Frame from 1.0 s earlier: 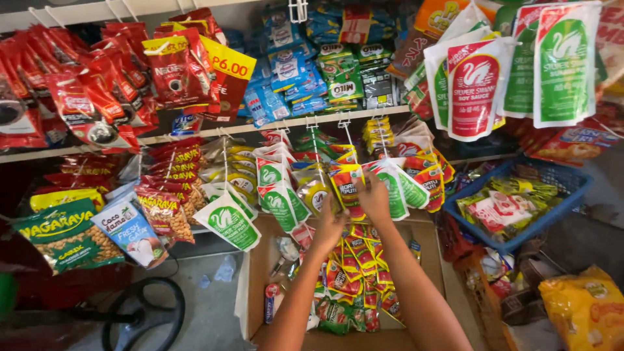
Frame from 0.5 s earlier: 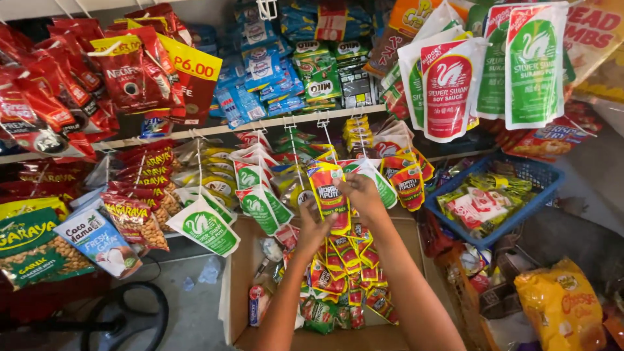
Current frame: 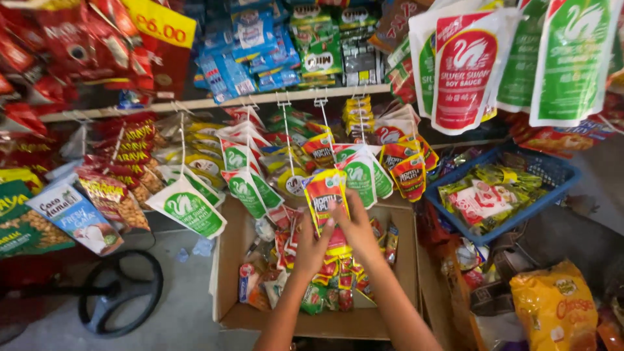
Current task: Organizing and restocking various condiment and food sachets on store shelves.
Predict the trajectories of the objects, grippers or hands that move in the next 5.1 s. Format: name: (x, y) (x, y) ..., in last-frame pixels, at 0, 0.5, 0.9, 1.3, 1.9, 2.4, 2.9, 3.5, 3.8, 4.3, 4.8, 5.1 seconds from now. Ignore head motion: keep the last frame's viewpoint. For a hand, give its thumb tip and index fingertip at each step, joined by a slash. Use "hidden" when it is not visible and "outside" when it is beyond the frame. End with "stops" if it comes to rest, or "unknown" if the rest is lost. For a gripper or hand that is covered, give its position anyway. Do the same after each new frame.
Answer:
red and yellow Datu Puti pouch: (329, 207) (343, 280) (355, 246) hidden hidden hidden hidden hidden hidden hidden hidden hidden
red and yellow Datu Puti pouch: (320, 149) (320, 149) (320, 149) (320, 149) (325, 141) (319, 159) (323, 165) (341, 254) (352, 234) hidden hidden hidden
red and yellow Datu Puti pouch: hidden hidden hidden hidden hidden hidden hidden (307, 160) (307, 160) (307, 160) (320, 152) (315, 162)
left hand: (331, 221)/(324, 205) (343, 284)/(325, 273) (328, 251)/(314, 240) (322, 255)/(315, 235) (329, 216)/(325, 200) (332, 175)/(317, 165) (327, 188)/(316, 173) (352, 281)/(334, 259) (358, 263)/(331, 241) (335, 230)/(320, 211) (308, 201)/(298, 182) (309, 195)/(292, 176)
right hand: (331, 205)/(335, 192) (347, 282)/(346, 270) (364, 266)/(371, 251) (344, 212)/(336, 194) (341, 142)/(335, 117) (334, 143)/(332, 132) (328, 183)/(334, 160) (341, 276)/(342, 259) (356, 263)/(356, 247) (330, 218)/(324, 204) (313, 160)/(322, 149) (318, 161)/(323, 155)

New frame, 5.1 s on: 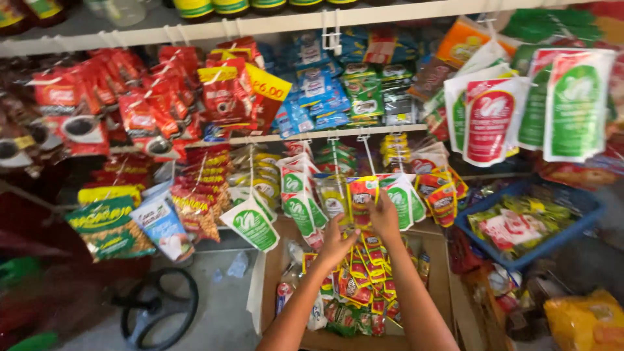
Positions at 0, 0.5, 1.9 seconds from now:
red and yellow Datu Puti pouch: (363, 200) (359, 225) (373, 259)
left hand: (359, 230)/(343, 212) (364, 250)/(361, 238) (373, 299)/(365, 287)
right hand: (367, 200)/(371, 194) (366, 233)/(367, 218) (388, 292)/(381, 284)

